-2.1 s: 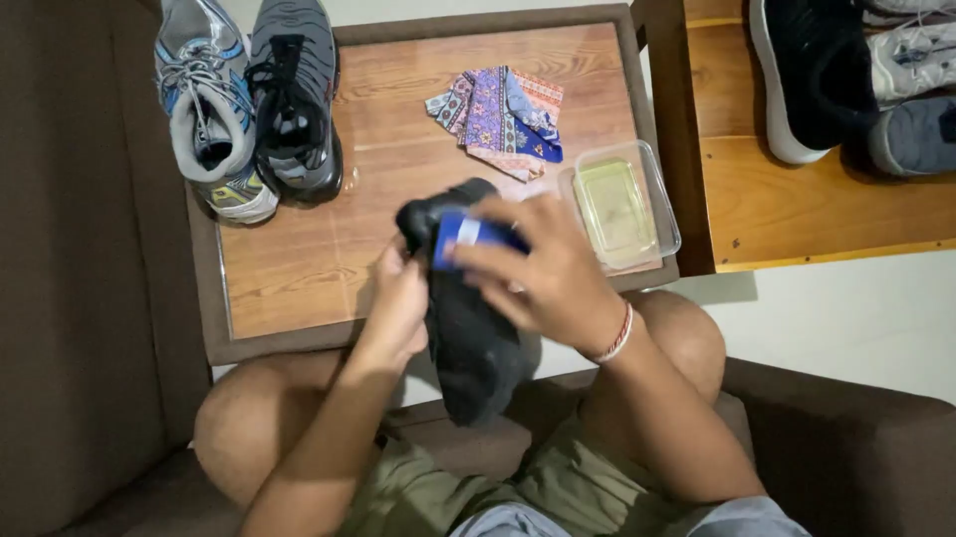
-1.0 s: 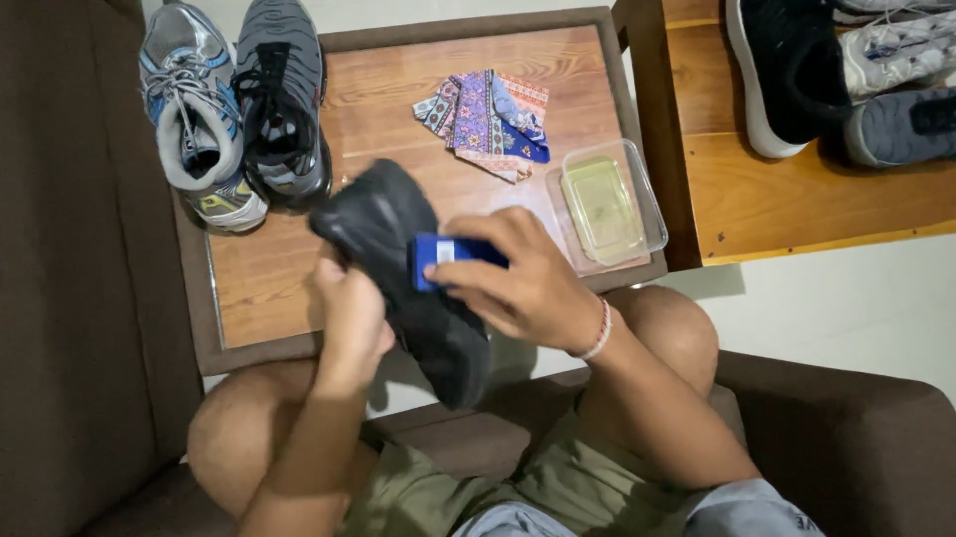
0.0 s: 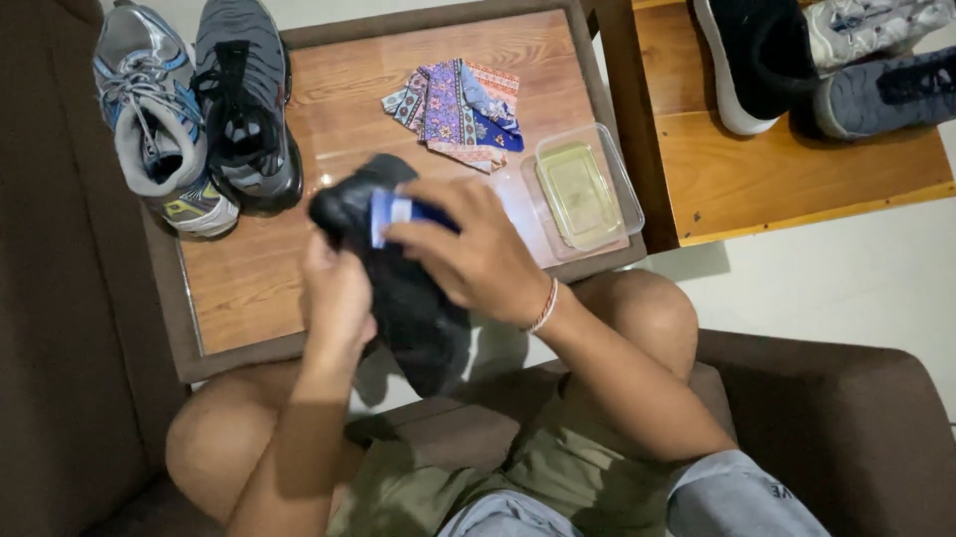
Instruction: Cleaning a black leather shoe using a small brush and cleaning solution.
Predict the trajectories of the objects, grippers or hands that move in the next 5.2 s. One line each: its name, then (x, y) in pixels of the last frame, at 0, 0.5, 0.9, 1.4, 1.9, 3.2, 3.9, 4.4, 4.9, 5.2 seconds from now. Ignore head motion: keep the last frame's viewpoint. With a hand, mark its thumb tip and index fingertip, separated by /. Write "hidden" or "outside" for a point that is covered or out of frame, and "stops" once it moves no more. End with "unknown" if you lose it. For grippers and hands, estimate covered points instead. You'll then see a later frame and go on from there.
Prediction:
black leather shoe: (397, 274) (418, 270) (389, 243) (391, 244) (398, 247) (403, 261) (373, 239) (345, 220) (352, 221) (369, 233)
small blue brush: (406, 219) (406, 209) (387, 232) (381, 239) (400, 231) (405, 236) (416, 304) (412, 318) (403, 317) (397, 275)
left hand: (355, 221)/(355, 213) (369, 209)/(370, 191) (328, 201)/(321, 188) (331, 201)/(328, 190) (340, 195)/(341, 187) (355, 205)/(354, 195) (311, 193)/(317, 187) (269, 194)/(261, 180) (279, 201)/(263, 184) (300, 195)/(293, 183)
right hand: (403, 248)/(385, 231) (410, 234)/(386, 223) (389, 256)/(367, 249) (382, 261)/(361, 253) (398, 252)/(378, 243) (409, 257)/(386, 250) (422, 319)/(401, 322) (420, 325)/(398, 335) (409, 334)/(395, 336) (397, 296)/(388, 290)

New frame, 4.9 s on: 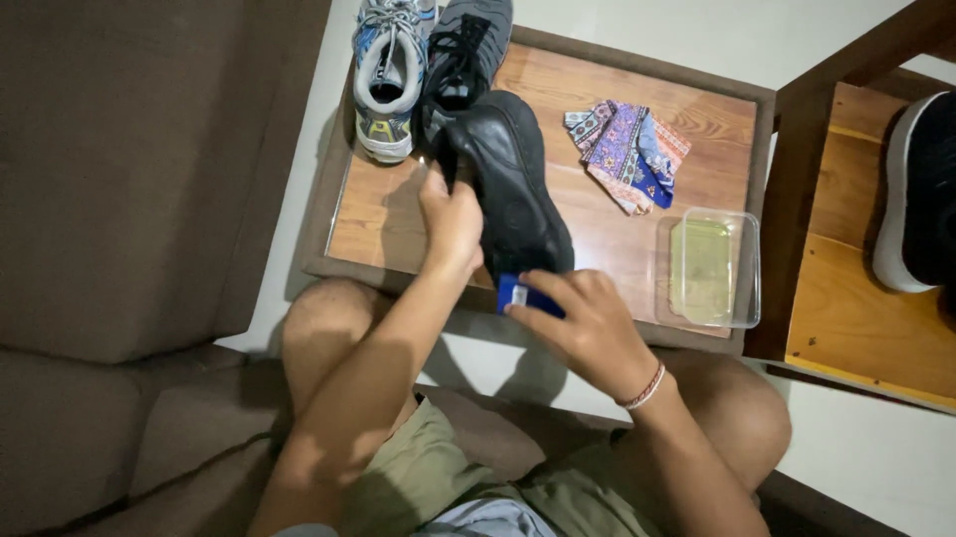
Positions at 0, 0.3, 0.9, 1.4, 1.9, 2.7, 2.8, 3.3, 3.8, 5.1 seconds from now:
black leather shoe: (508, 200) (517, 216) (514, 207) (520, 219) (503, 208) (537, 200) (549, 198) (560, 218) (544, 207) (531, 202)
small blue brush: (530, 298) (545, 260) (547, 272) (568, 245) (675, 221) (764, 202) (740, 170) (602, 181) (584, 197) (560, 211)
left hand: (464, 156)/(453, 137) (482, 159)/(476, 147) (468, 164)/(467, 153) (481, 166)/(481, 154) (499, 187)/(472, 170) (511, 159)/(511, 140) (525, 144)/(527, 125) (534, 155)/(546, 149) (516, 144)/(526, 139) (500, 155)/(498, 145)
right hand: (529, 315)/(515, 311) (536, 278)/(531, 269) (542, 293)/(531, 280) (555, 265)/(556, 238) (659, 227)/(680, 185) (743, 209)/(773, 166) (728, 173)/(758, 122) (583, 209)/(575, 170) (568, 219)/(559, 199) (545, 234)/(538, 212)

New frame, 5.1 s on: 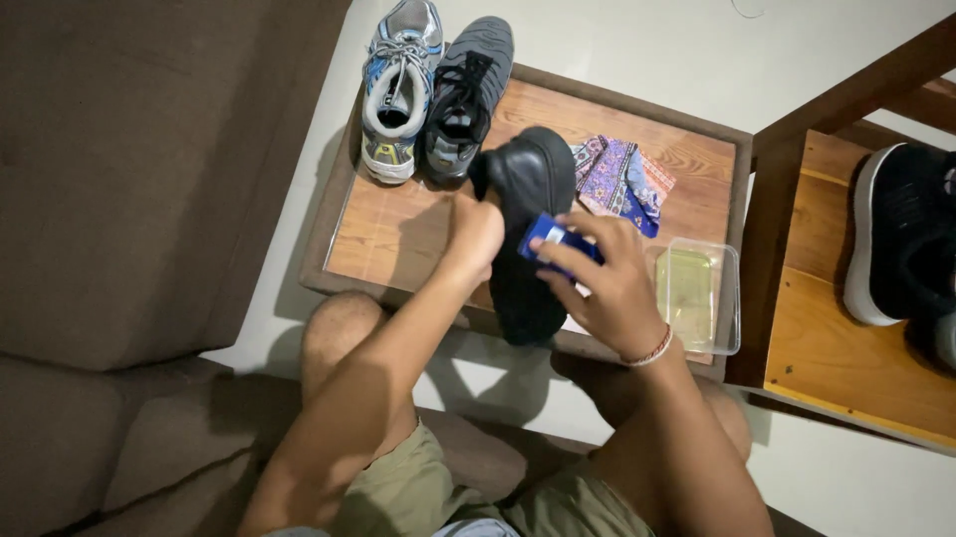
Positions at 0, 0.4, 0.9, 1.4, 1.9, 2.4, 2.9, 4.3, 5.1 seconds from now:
black leather shoe: (529, 234) (532, 240) (537, 257) (532, 246) (536, 244) (547, 270) (539, 268) (530, 236) (513, 208)
small blue brush: (557, 245) (571, 245) (599, 231) (724, 293) (717, 286) (610, 234) (573, 239) (550, 248) (519, 301)
left hand: (502, 189)/(499, 179) (511, 184)/(505, 177) (525, 191)/(529, 196) (500, 192)/(504, 186) (514, 195)/(511, 180) (541, 203)/(541, 205) (533, 194)/(541, 209) (509, 170)/(504, 173) (496, 153)/(491, 161)
right hand: (542, 266)/(537, 245) (554, 261)/(551, 235) (582, 244)/(583, 219) (713, 286)/(736, 256) (700, 285)/(726, 256) (591, 250)/(592, 215) (559, 256)/(551, 237) (539, 266)/(530, 246) (511, 313)/(497, 304)

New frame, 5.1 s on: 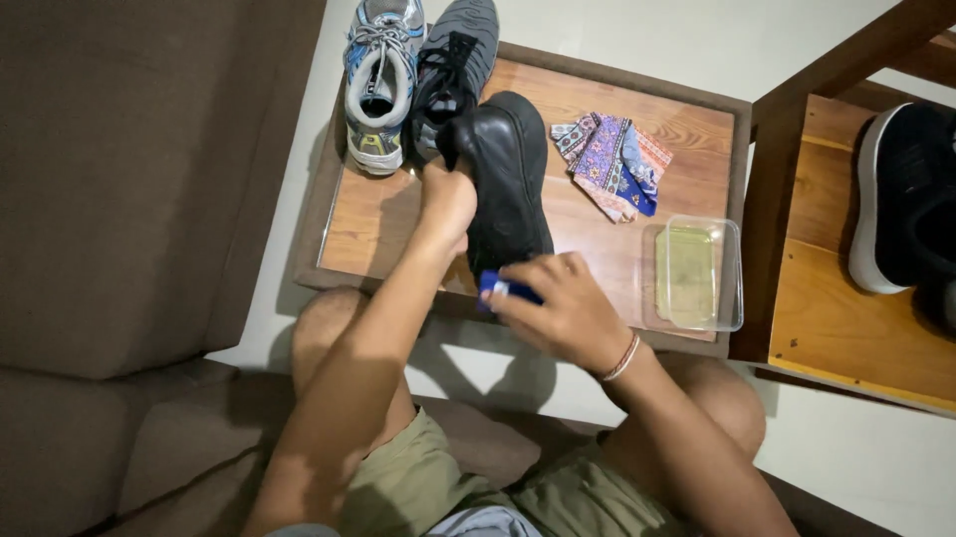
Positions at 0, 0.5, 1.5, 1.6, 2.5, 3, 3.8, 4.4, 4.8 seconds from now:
black leather shoe: (502, 197) (515, 216) (519, 229) (520, 230) (554, 267) (527, 240) (521, 228) (525, 224) (521, 216)
small blue brush: (511, 294) (528, 277) (720, 262) (718, 257) (602, 208) (563, 250) (564, 267) (539, 283) (534, 307)
left hand: (481, 141)/(477, 149) (485, 163)/(479, 170) (472, 129)/(490, 159) (474, 131)/(491, 158) (553, 151)/(551, 169) (493, 140)/(496, 168) (460, 132)/(463, 157) (465, 143)/(471, 154) (457, 140)/(459, 147)
right hand: (504, 306)/(489, 298) (520, 291)/(509, 278) (704, 260)/(724, 227) (703, 253)/(726, 222) (580, 229)/(581, 192) (547, 272)/(541, 244) (551, 289)/(540, 266) (531, 302)/(520, 290) (530, 320)/(518, 309)

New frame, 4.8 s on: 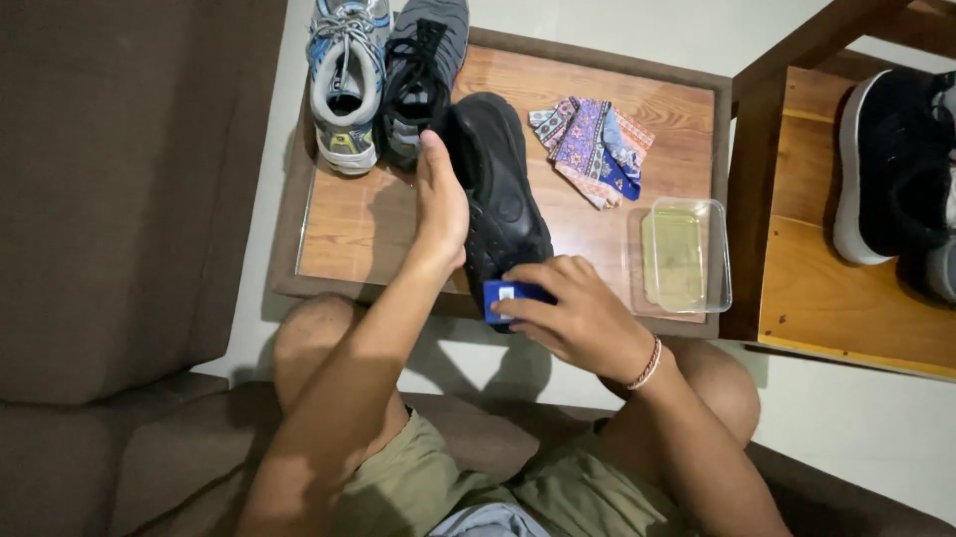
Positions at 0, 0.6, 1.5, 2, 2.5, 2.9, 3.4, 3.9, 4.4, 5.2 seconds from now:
black leather shoe: (499, 209) (484, 204) (509, 216) (522, 240) (512, 233) (496, 210) (484, 198) (530, 232) (547, 245) (509, 202)
small blue brush: (517, 303) (629, 250) (697, 249) (548, 241) (525, 258) (534, 247) (511, 250) (582, 183) (620, 200) (706, 236)
left hand: (426, 135)/(430, 140) (416, 114)/(428, 149) (461, 121)/(467, 157) (486, 147)/(486, 159) (478, 141)/(473, 148) (442, 124)/(437, 134) (422, 123)/(423, 135) (513, 154)/(505, 135) (535, 199)/(567, 222) (515, 172)/(502, 184)
right hand: (513, 317)/(500, 307) (626, 263)/(611, 235) (689, 247)/(702, 219) (531, 266)/(523, 242) (518, 276)/(504, 263) (518, 268)/(507, 244) (501, 271)/(490, 250) (588, 198)/(594, 173) (610, 205)/(629, 182) (694, 235)/(722, 205)

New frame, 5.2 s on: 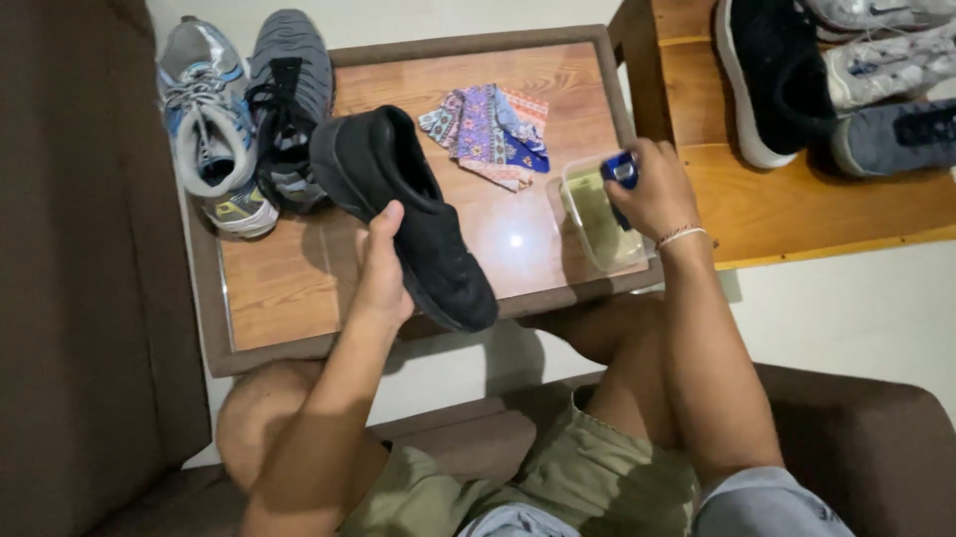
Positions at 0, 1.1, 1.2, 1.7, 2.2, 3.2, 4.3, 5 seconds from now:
black leather shoe: (406, 218) (420, 235) (423, 240) (429, 238) (408, 227) (397, 197) (430, 200) (465, 221)
small blue brush: (621, 185) (462, 253) (459, 221) (457, 230) (453, 246) (450, 253) (464, 243) (479, 234)
left hand: (398, 189)/(398, 202) (401, 185)/(431, 190) (395, 182)/(444, 182) (396, 178)/(432, 180) (373, 175)/(432, 181) (351, 167)/(352, 187) (372, 175)/(380, 167) (445, 193)/(449, 187)
right hand: (610, 188)/(627, 151) (450, 276)/(437, 239) (453, 245)/(440, 201) (455, 255)/(441, 211) (452, 268)/(433, 237) (449, 268)/(421, 250) (451, 259)/(439, 233) (459, 250)/(458, 217)

